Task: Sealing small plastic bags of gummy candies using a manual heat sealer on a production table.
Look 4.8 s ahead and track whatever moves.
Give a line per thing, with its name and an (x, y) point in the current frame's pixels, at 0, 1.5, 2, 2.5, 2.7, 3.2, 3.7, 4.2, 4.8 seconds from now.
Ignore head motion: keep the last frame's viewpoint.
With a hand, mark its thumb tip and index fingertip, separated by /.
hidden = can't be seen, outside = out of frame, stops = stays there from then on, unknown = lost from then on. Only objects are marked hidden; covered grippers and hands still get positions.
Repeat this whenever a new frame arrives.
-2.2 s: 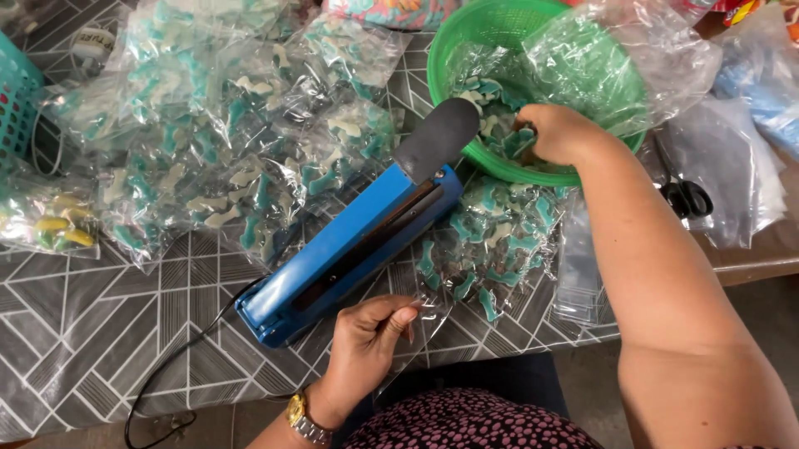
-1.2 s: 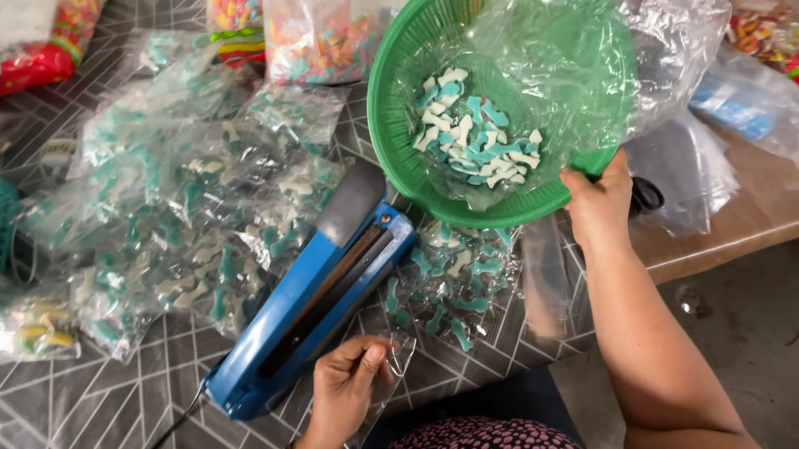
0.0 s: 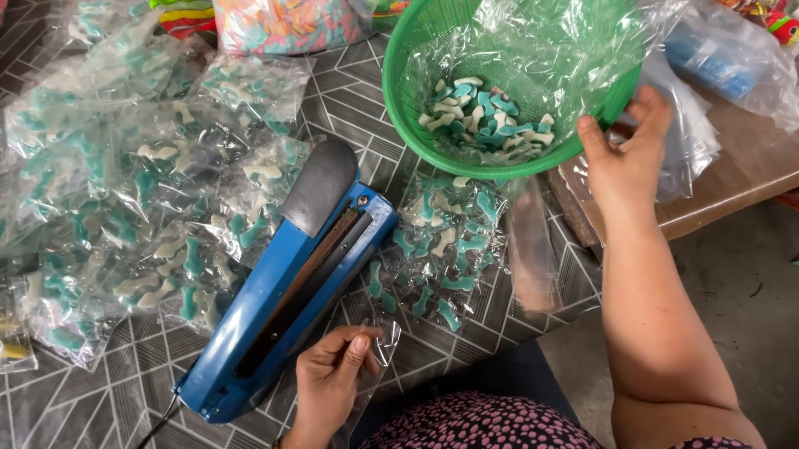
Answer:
green plastic basket of gummies: (513, 62) (520, 82) (520, 82) (551, 77) (554, 82) (529, 87) stops
small clear plastic bag: (380, 352) (374, 356) (380, 349) (376, 354) (383, 353) (388, 361) (388, 366) (394, 352) (407, 361)
stack of narrow clear bags: (533, 247) (533, 247) (533, 247) (533, 247) (533, 247) (526, 244) (527, 232) (539, 226) (487, 155)
left hand: (365, 341)/(379, 335) (359, 343)/(371, 338) (365, 340)/(376, 336) (363, 344)/(375, 340) (367, 343)/(378, 338) (372, 353)/(383, 347) (371, 356)/(383, 348) (381, 342)/(394, 337) (392, 344)/(403, 340)
right hand: (582, 120)/(630, 94) (515, 148)/(514, 138) (508, 196)/(517, 155) (604, 188)/(593, 185) (610, 182)/(591, 184) (505, 280)/(532, 251) (526, 266)/(533, 235) (567, 245)/(550, 228) (556, 178)/(517, 122)

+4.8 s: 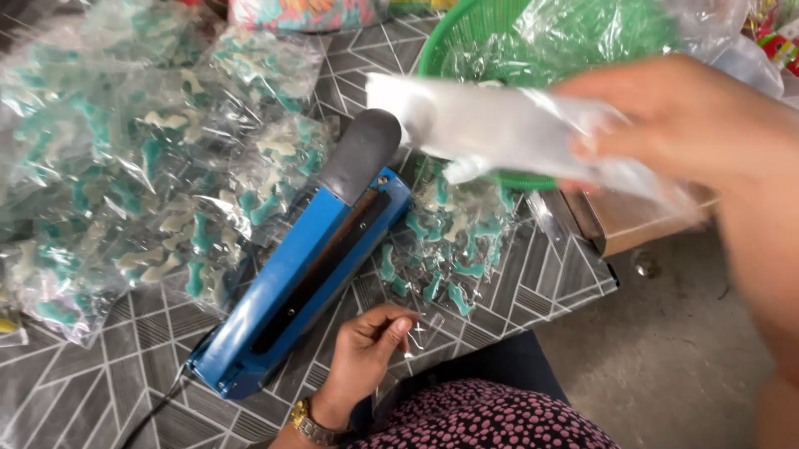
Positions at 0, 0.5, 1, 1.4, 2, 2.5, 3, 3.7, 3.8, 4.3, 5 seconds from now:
green plastic basket of gummies: (549, 62) (549, 62) (549, 62) (549, 62) (549, 62) (549, 62) (549, 62) (549, 62) (549, 62) (549, 62) (679, 120)
stack of narrow clear bags: (518, 135) (349, 15) (368, 96) (368, 96) (368, 96) (368, 96) (368, 96) (368, 96) (368, 96) hidden hidden
second stack of narrow clear bags: (547, 217) (547, 217) (547, 217) (547, 217) (547, 217) (538, 203) (510, 143) outside outside (379, 73) (379, 99)
right hand: (587, 159)/(547, 105) (376, 65)/(365, 49) (468, 145)/(464, 140) (452, 234)/(490, 180) (544, 224)/(542, 152) (532, 226)/(547, 210) (556, 214)/(550, 201) (537, 20)/outside outside (378, 122)/(385, 105) (699, 272)/(671, 247)

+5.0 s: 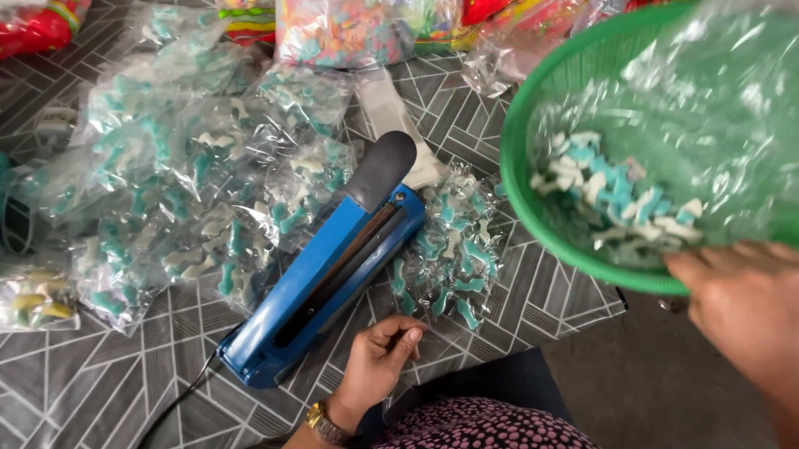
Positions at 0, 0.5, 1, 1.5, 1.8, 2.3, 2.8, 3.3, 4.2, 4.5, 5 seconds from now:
green plastic basket of gummies: (674, 150) (592, 179) (583, 166) stops
small clear plastic bag: (427, 339) (433, 339) (439, 336) (463, 294) (464, 288) (462, 296) (455, 291) (451, 291) (438, 277) (441, 274) (433, 272)
blue and white gummy candy: hidden hidden hidden hidden hidden hidden hidden (535, 202) (441, 261) (439, 281) (429, 295)
left hand: (416, 332)/(426, 328) (417, 334)/(425, 330) (444, 310)/(443, 314) (470, 290)/(462, 302) (466, 292)/(464, 299) (449, 287)/(463, 284) (440, 283)/(453, 285) (436, 281)/(448, 289) (428, 279)/(434, 257) (457, 311)/(432, 248) (438, 309)/(439, 299)
right hand: (699, 294)/(671, 269) (601, 285)/(589, 287) (488, 334)/(487, 277) (470, 291)/(485, 297) (480, 267)/(483, 267) (556, 228)/(551, 216) (554, 223)/(541, 212) (537, 219)/(536, 202) (444, 276)/(438, 252) (455, 264)/(449, 248) (451, 249)/(444, 241)

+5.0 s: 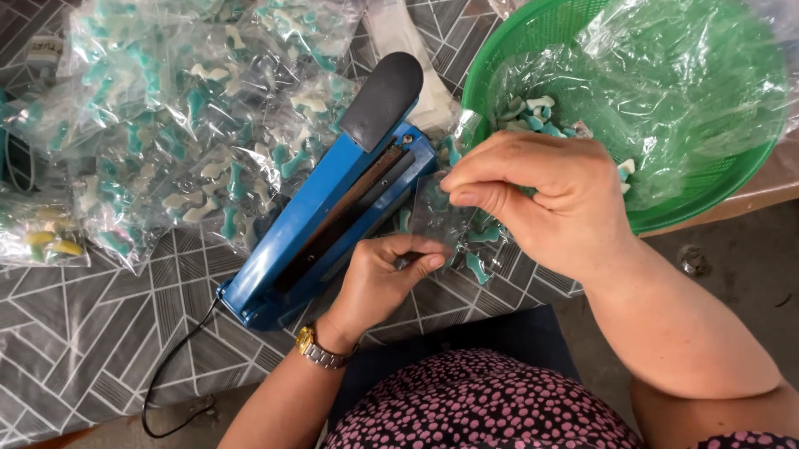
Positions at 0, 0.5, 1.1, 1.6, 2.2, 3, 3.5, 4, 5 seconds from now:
small clear plastic bag: (437, 218) (434, 240) (426, 220) (420, 223) (402, 222) (371, 202) (346, 222) (333, 250) (317, 250)
blue and white gummy candy: (433, 243) (426, 255) (421, 244) (420, 250) (409, 259) (406, 258) hidden hidden (319, 251)
left hand: (443, 259)/(445, 249) (432, 279)/(425, 249) (423, 261)/(414, 232) (424, 251)/(413, 248) (424, 255)/(436, 271) (389, 244)/(387, 253) unknown
right hand: (455, 191)/(448, 182) (440, 219)/(442, 213) (436, 233)/(438, 227) (421, 234)/(424, 227) (408, 242)/(416, 198) (409, 234)/(424, 209) (363, 249)/(362, 231) (347, 283)/(321, 228) (217, 133)/(267, 103)

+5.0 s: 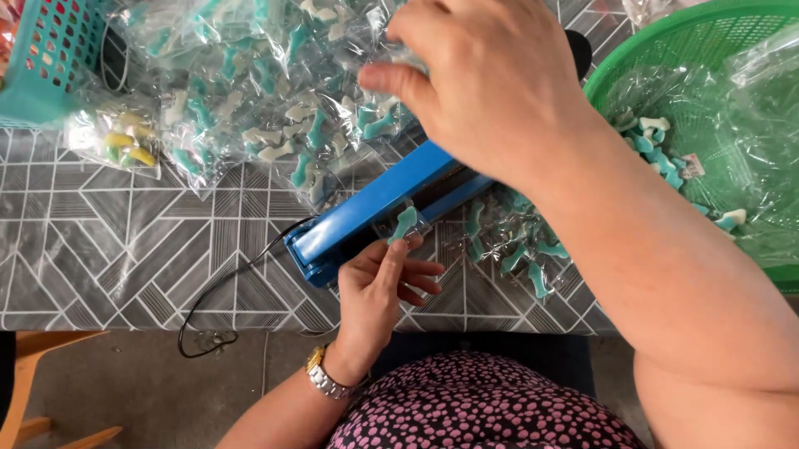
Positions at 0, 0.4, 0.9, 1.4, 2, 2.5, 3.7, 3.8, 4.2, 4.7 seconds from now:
blue heat sealer: (422, 185) (417, 190) (413, 193) (409, 199) (407, 200) (406, 200) (402, 199) (403, 200) (413, 192) (407, 187)
right hand: (360, 73)/(419, 53) (386, 86)/(441, 63) (395, 95)/(438, 71) (408, 111)/(434, 106) (418, 115)/(428, 114) (417, 115)/(430, 113) (414, 106)/(433, 112) (415, 103)/(436, 115) (404, 76)/(417, 63) (397, 275)/(405, 206)

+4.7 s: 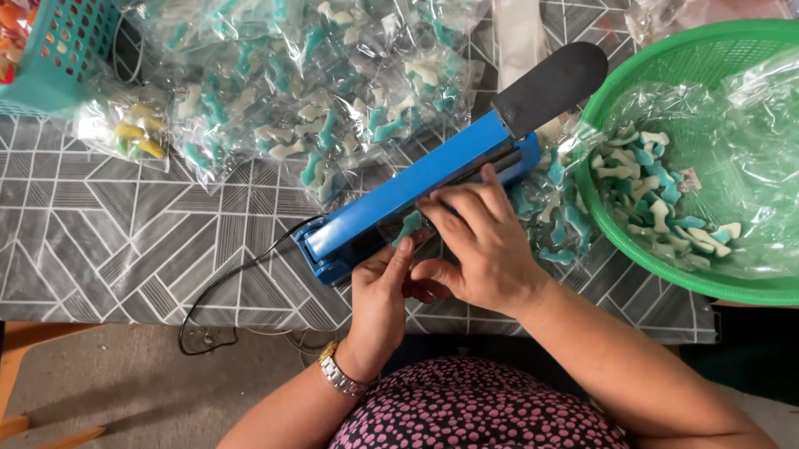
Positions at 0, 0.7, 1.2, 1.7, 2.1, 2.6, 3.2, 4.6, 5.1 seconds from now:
left hand: (409, 237)/(430, 253) (408, 245)/(423, 259) (409, 233)/(428, 238) (399, 234)/(427, 237) (402, 238)/(431, 236) (410, 248)/(418, 272) (408, 249)/(418, 272) (415, 251)/(437, 267) (415, 251)/(432, 264)
right hand: (408, 274)/(417, 207) (394, 309)/(378, 235) (442, 209)/(444, 187) (407, 195)/(407, 196) (409, 192)/(414, 186) (399, 170)/(406, 170) (380, 120)/(415, 109) (385, 136)/(411, 138) (385, 135)/(413, 132)

